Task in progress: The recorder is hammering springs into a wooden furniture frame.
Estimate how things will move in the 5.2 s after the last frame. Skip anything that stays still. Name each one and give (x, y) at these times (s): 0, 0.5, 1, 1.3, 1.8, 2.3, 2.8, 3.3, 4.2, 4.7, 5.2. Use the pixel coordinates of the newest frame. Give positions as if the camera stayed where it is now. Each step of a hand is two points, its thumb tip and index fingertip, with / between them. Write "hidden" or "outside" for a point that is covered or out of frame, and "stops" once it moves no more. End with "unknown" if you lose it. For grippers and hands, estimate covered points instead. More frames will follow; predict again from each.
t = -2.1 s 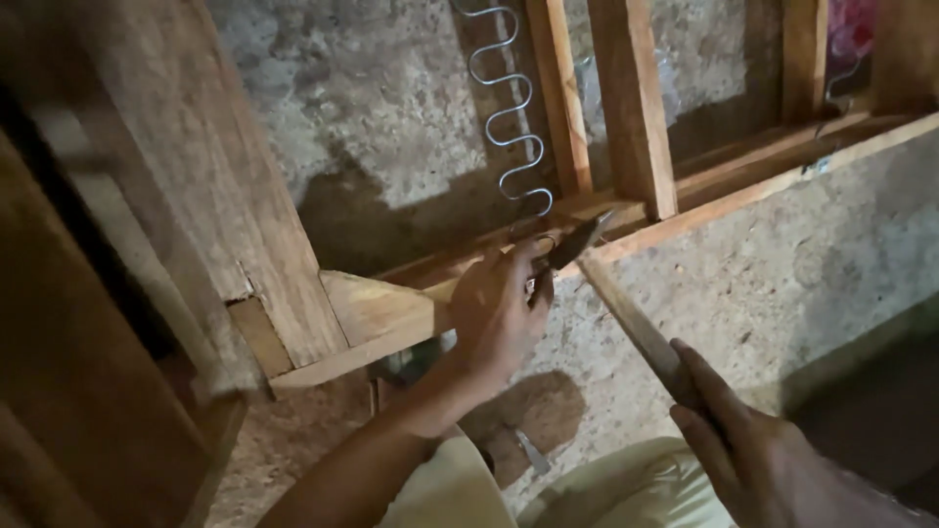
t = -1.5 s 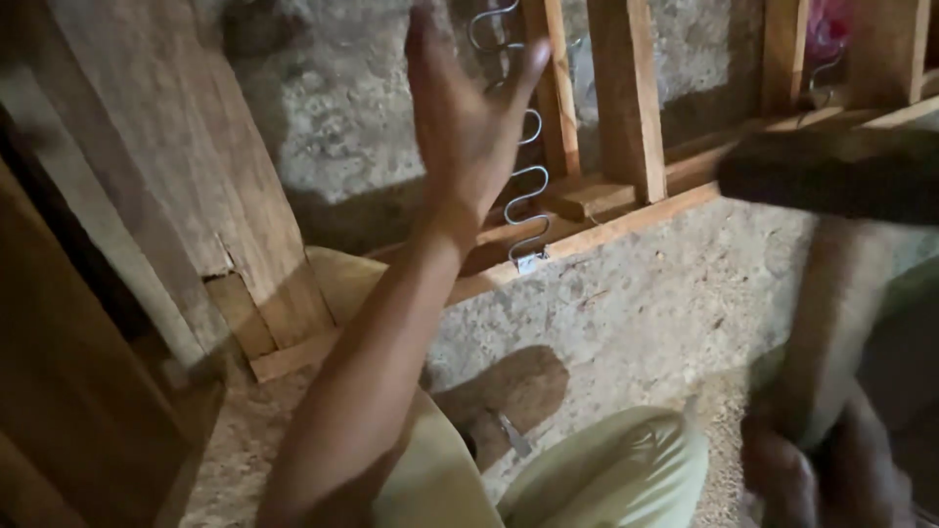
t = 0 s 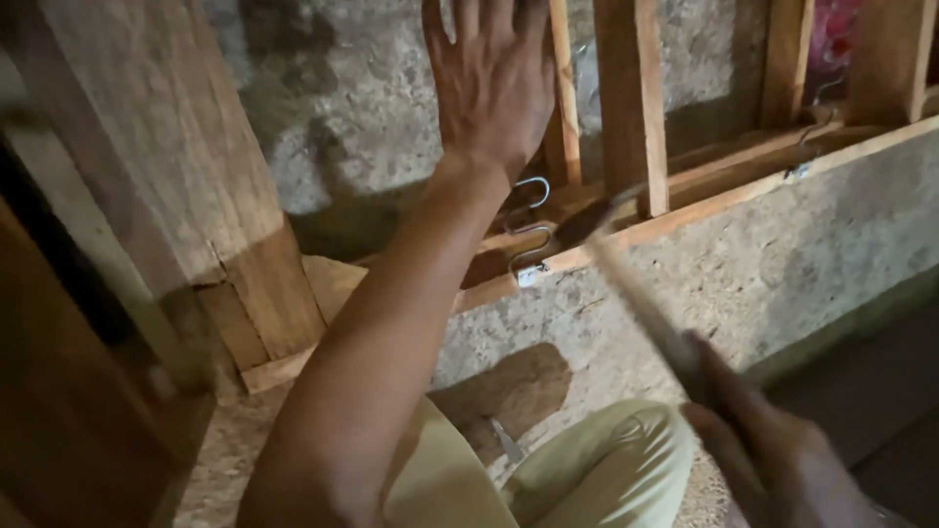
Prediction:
hammer with wooden handle: (628, 290) (614, 311) (672, 278) (655, 292) (617, 289) (674, 220) (627, 287) (776, 315) (744, 405) (595, 327) (691, 447)
right hand: (683, 424)/(686, 350) (695, 404)/(716, 338) (723, 418)/(733, 367) (747, 425)/(727, 370) (717, 367)/(686, 327) (783, 296)/(737, 252) (712, 364)/(683, 302) (720, 401)/(716, 366) (644, 377)/(640, 340) (605, 374)/(609, 341) (605, 397)/(603, 395)

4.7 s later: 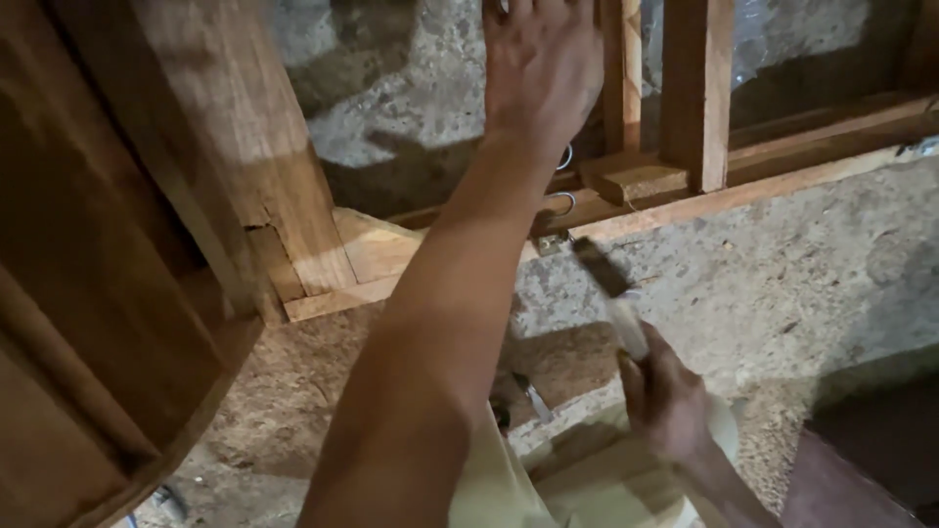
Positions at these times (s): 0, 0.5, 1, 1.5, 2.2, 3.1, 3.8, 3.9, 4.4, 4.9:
hammer with wooden handle: (621, 311) (706, 446) (593, 303) (691, 441) (733, 230) outside outside outside outside outside
left hand: (584, 27)/outside (588, 31)/outside (595, 27)/outside (590, 25)/outside (629, 20)/outside outside (778, 3)/(768, 14) (723, 41)/(716, 47) (649, 78)/(647, 77) outside
right hand: (623, 359)/(634, 327) (625, 381)/(623, 379) (581, 329)/(581, 328) (593, 347)/(598, 343) (666, 285)/(680, 270) (707, 65)/(730, 52) (732, 91)/(751, 61) (720, 106)/(737, 78) (702, 107)/(717, 76) (705, 46)/outside

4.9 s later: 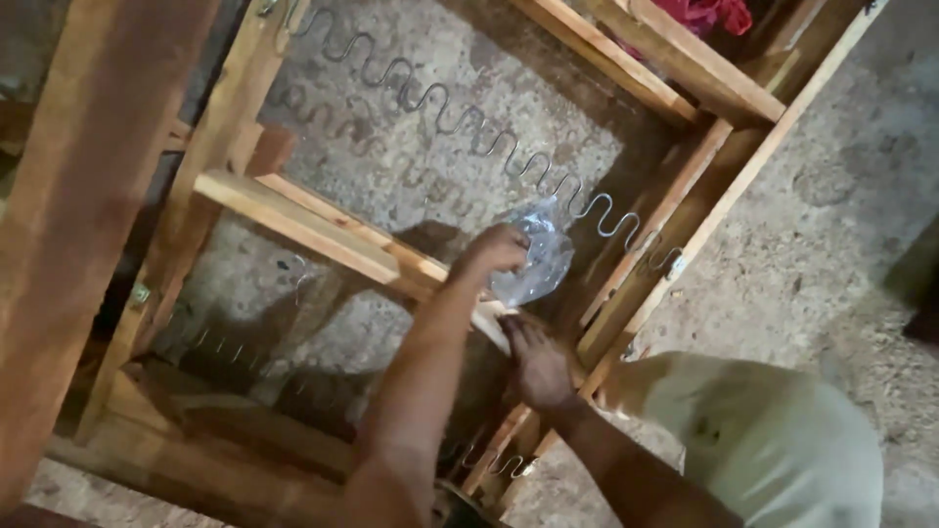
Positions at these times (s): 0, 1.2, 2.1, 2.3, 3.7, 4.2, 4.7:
hammer with wooden handle: (490, 321) (492, 312) (467, 295) (401, 310) (203, 295) (219, 300) (219, 321)
left hand: (512, 274)/(516, 265) (272, 343)/(269, 333) (135, 333)/(106, 325) (155, 326)/(128, 310) (156, 330)/(130, 322) (152, 342)/(116, 334) (156, 336)/(122, 329)
right hand: (518, 363)/(507, 320) (512, 360)/(517, 348) (492, 349)/(492, 327) (404, 351)/(433, 340) (249, 316)/(267, 296) (262, 328)/(286, 308) (249, 354)/(270, 328)

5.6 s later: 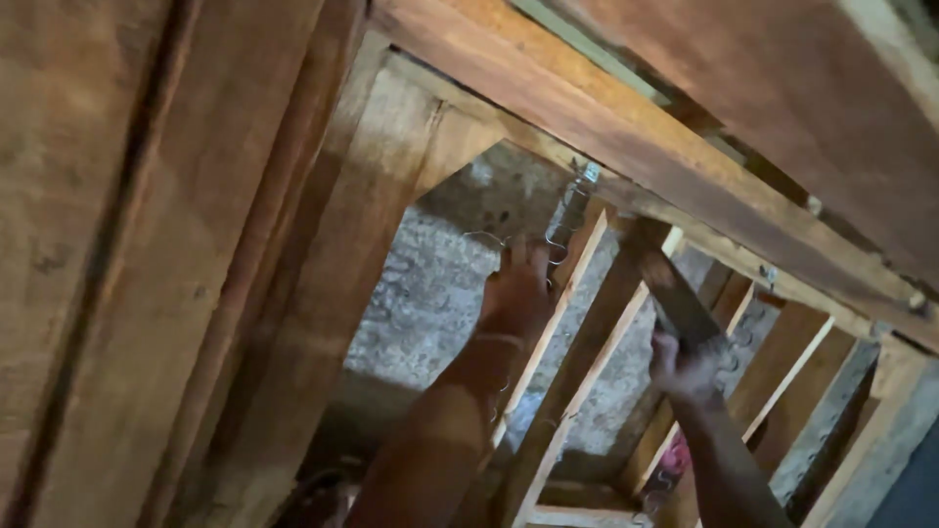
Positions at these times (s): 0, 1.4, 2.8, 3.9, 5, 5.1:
hammer with wooden handle: (675, 308) (608, 245) (646, 294) (597, 353) (648, 329) (658, 330)
left hand: (563, 283)/(542, 240) (564, 293)/(554, 257) (561, 278)/(554, 254) (561, 282)/(553, 262) (561, 284)/(551, 251) (558, 287)/(547, 254)
right hand: (649, 307)/(655, 303) (621, 311)/(636, 310) (644, 329)/(650, 319) (623, 336)/(641, 324) (627, 385)/(601, 391) (633, 355)/(615, 354)

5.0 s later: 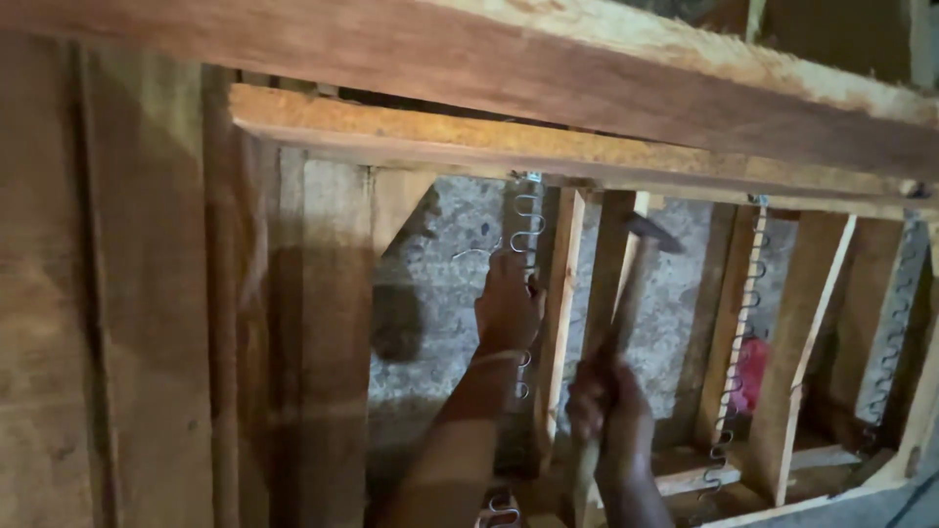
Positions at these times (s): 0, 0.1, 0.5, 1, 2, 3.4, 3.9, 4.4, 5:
hammer with wooden handle: (628, 301) (637, 300) (562, 275) (599, 264) (549, 251) (482, 296) (591, 284) (601, 306) (589, 279)
right hand: (623, 360)/(600, 374) (621, 331)/(602, 335) (559, 315)/(531, 322) (588, 361)/(601, 338) (594, 289)/(609, 270) (533, 335)/(541, 301) (584, 357)/(552, 347) (587, 334)/(562, 333) (570, 311)/(547, 320)

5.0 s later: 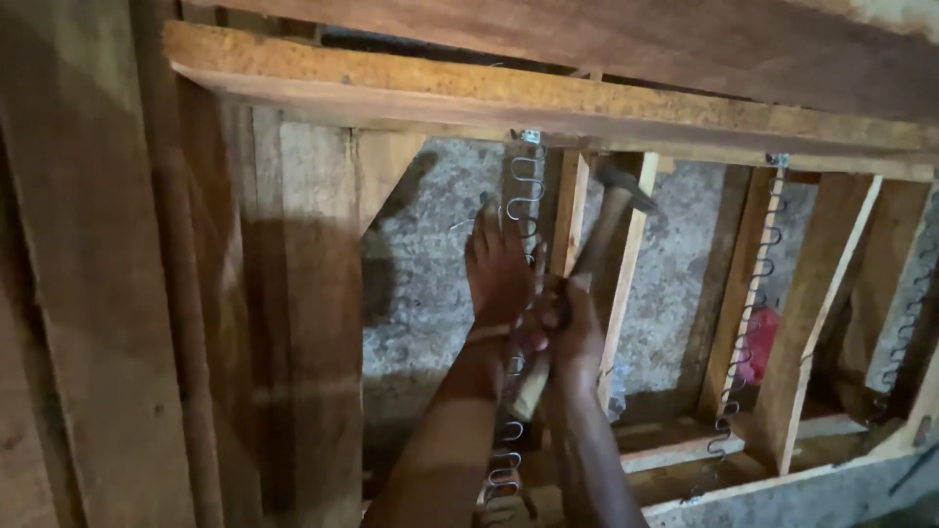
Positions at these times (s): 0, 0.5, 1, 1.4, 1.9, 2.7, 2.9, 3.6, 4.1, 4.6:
hammer with wooden handle: (596, 246) (622, 263) (593, 252) (566, 226) (605, 247) (571, 238) (534, 290) (550, 242) (556, 232) (579, 231)
left hand: (538, 246)/(505, 215) (556, 299)/(552, 267) (530, 296)/(523, 276) (526, 297)/(513, 286) (511, 294)/(504, 288) (532, 275)/(541, 272) (528, 271)/(535, 266) (502, 283)/(504, 274) (490, 299)/(488, 287) (534, 296)/(528, 279)
right hand: (576, 281)/(552, 291) (624, 309)/(586, 291) (576, 290)/(552, 281) (554, 282)/(526, 278) (598, 325)/(583, 306) (611, 288)/(622, 275) (601, 300)/(621, 277) (600, 267)/(613, 258) (591, 265)/(606, 255) (576, 295)/(587, 300)

